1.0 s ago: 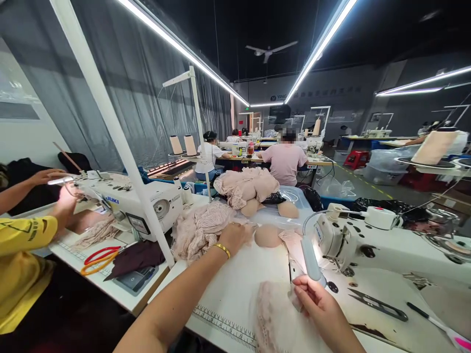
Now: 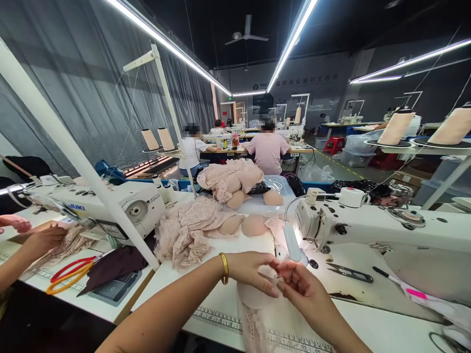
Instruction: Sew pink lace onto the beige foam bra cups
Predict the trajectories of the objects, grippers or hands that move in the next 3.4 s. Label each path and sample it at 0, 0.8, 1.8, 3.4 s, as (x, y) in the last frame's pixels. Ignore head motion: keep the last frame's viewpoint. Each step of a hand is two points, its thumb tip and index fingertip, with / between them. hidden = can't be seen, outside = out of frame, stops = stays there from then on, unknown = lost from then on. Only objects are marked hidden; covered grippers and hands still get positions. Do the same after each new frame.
pink lace piece: (261, 324) (256, 249) (253, 257) (277, 269)
beige foam bra cup: (258, 288) (282, 268) (289, 271) (294, 270)
left hand: (276, 298)/(276, 276) (275, 277)/(275, 281) (286, 274)/(290, 272) (287, 259)/(284, 260)
right hand: (280, 278)/(279, 270) (299, 274)/(289, 283) (308, 277)/(298, 286) (308, 267)/(303, 273)

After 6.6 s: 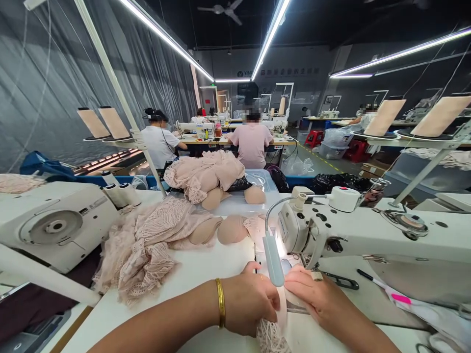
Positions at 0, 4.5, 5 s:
pink lace piece: (271, 331) (285, 294) (285, 292)
beige foam bra cup: (281, 309) (285, 300) (286, 296)
left hand: (263, 324)/(255, 325) (258, 290)/(263, 292) unknown
right hand: (297, 288)/(286, 299) (306, 283)/(285, 274) unknown

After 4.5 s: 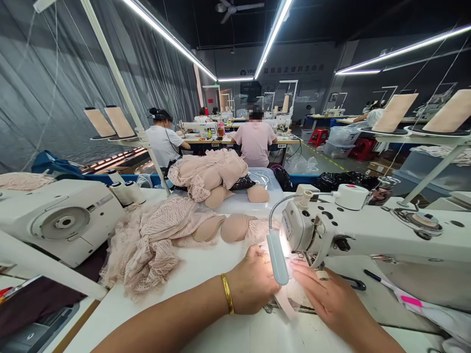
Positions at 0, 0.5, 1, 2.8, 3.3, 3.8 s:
pink lace piece: (288, 292) (288, 290) (288, 289) (292, 291) (281, 286) hidden
beige foam bra cup: (288, 298) (289, 294) (290, 291) (292, 291) (282, 288) hidden

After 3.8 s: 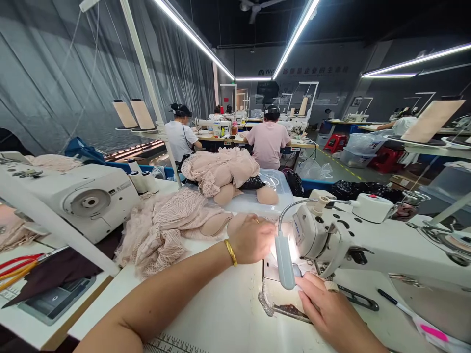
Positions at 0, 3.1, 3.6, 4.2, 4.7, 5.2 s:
pink lace piece: hidden (158, 257) (177, 263) (208, 273) (217, 287) (247, 291)
black thread snips: (358, 298) (358, 298) (358, 298) (339, 299) (265, 318) outside

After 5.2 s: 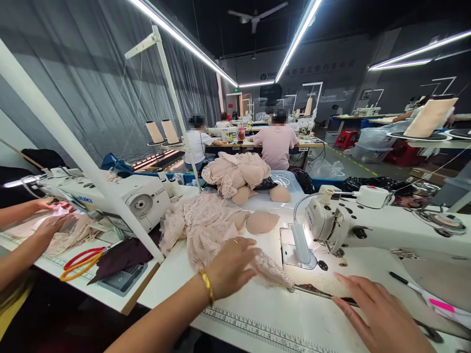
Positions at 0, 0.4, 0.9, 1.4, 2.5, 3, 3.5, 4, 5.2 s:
pink lace piece: (271, 269) (297, 292) (288, 308) (281, 298) (282, 315) (290, 274) (295, 269) (290, 276) (294, 274)
beige foam bra cup: (262, 223) (262, 223) (262, 223) (260, 222) (276, 283) (284, 262) (296, 266) (297, 272) (302, 272)
left hand: (250, 263)/(256, 250) (290, 263)/(279, 279) (288, 269)/(274, 272) (252, 230)/(250, 223) (282, 272)/(282, 265) (276, 267)/(267, 260) (280, 272)/(280, 274) (290, 272)/(286, 270) (293, 265)/(293, 265)
right hand: (333, 299)/(328, 279) (308, 276)/(298, 268) (304, 274)/(302, 290) (300, 265)/(296, 278) (298, 274)/(292, 278) (314, 278)/(302, 269) (311, 270)/(303, 279) (318, 274)/(306, 280) (318, 268)/(304, 262)

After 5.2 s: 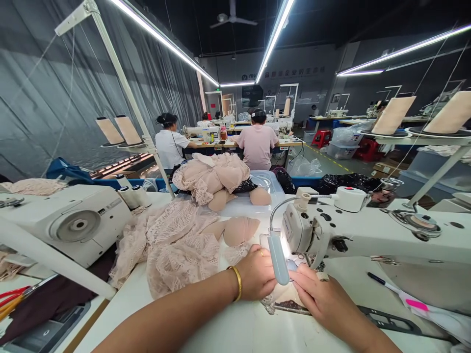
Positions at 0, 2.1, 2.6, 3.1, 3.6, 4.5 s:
pink lace piece: (275, 292) (262, 352) (264, 349) (283, 337) (275, 325) (277, 323)
beige foam bra cup: (284, 288) outside outside (288, 343) (284, 307) (285, 302)
left hand: (274, 281)/(274, 281) (246, 301)/(264, 304) (255, 316)/(263, 301) outside (267, 327)/(266, 326) (272, 321)/(269, 319)

